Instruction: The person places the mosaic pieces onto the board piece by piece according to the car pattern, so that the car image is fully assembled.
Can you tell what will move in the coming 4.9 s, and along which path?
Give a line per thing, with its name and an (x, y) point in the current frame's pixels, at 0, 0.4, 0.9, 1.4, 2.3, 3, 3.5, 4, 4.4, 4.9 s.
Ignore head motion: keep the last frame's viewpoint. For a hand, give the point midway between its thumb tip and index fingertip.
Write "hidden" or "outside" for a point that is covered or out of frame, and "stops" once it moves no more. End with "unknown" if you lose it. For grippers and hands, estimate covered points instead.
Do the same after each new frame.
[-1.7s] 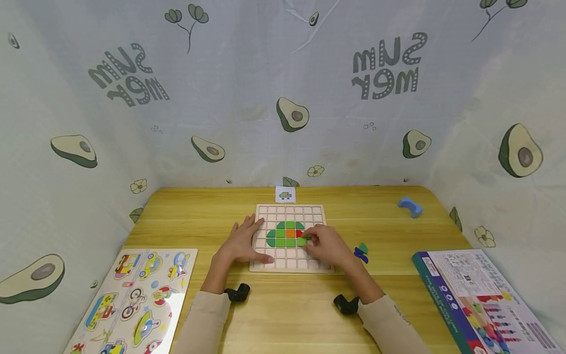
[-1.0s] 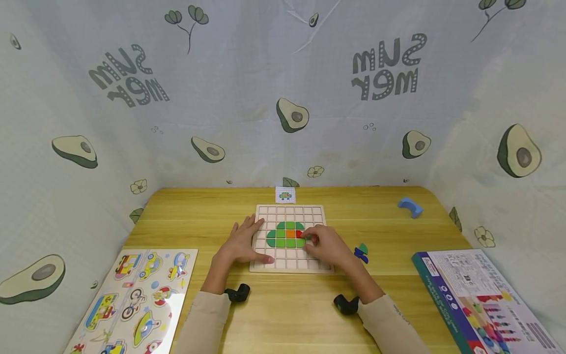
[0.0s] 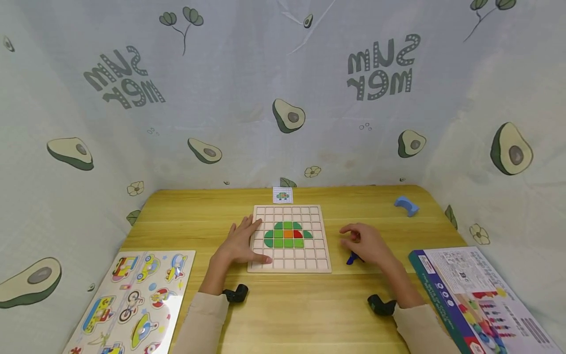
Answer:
dark green quarter-circle piece: hidden hidden (361, 246) (361, 246) (350, 237) (323, 237) (313, 241) (308, 241) stops
right hand: (352, 239) (367, 242) (373, 246) (372, 248) (361, 240) (334, 241) (323, 244) (320, 244) (320, 244) (325, 244)

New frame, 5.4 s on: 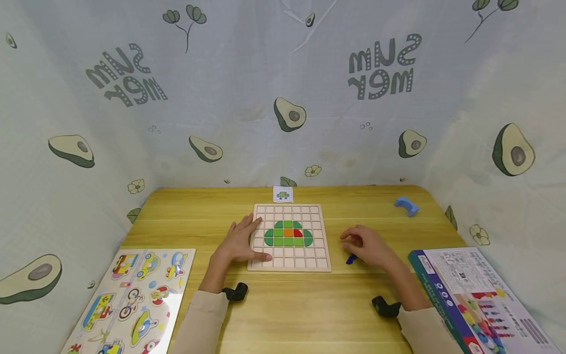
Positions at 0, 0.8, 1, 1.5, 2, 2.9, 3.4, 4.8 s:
blue semicircle piece: hidden (357, 246) (358, 244) (358, 243) (358, 242) (360, 238) (336, 232) (279, 247)
right hand: (353, 245) (367, 247) (370, 247) (372, 245) (373, 244) (372, 241) (349, 235) (289, 251)

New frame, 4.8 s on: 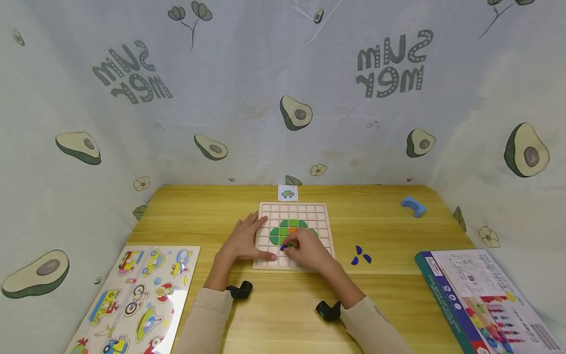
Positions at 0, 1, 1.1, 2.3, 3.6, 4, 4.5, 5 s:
blue semicircle piece: (359, 250) (359, 250) (359, 250) (359, 249) (340, 240) (320, 241) (299, 247) (287, 251)
right hand: (294, 251) (301, 249) (311, 247) (371, 248) (352, 244) (333, 247) (310, 253) (297, 255)

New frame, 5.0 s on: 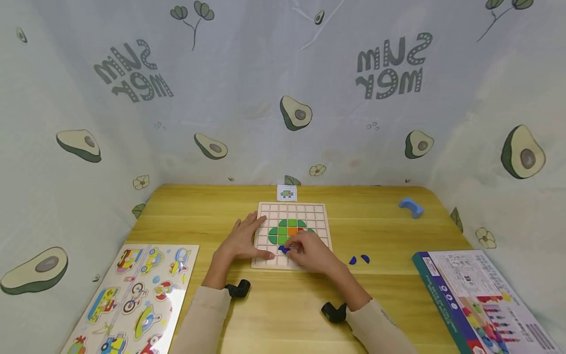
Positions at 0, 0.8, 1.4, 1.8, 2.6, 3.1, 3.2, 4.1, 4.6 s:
blue semicircle piece: (353, 261) (353, 261) (353, 261) (353, 261) (351, 257) (349, 253) (348, 252) (348, 243) (346, 242)
right hand: (295, 254) (293, 253) (323, 248) (351, 249) (364, 261) (361, 257) (361, 255) (362, 246) (358, 246)

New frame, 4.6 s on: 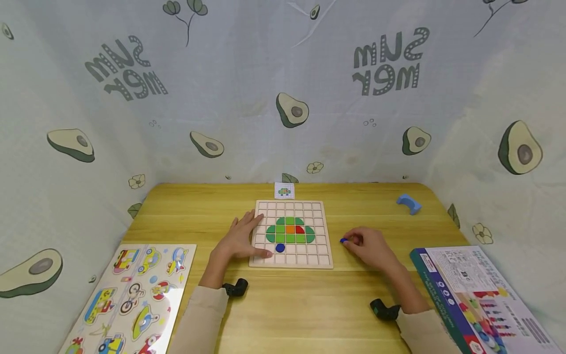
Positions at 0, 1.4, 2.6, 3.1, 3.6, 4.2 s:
blue semicircle piece: (344, 240) (301, 245) stops
right hand: (355, 243) (311, 249) (336, 244) (358, 248) (373, 256) (371, 254)

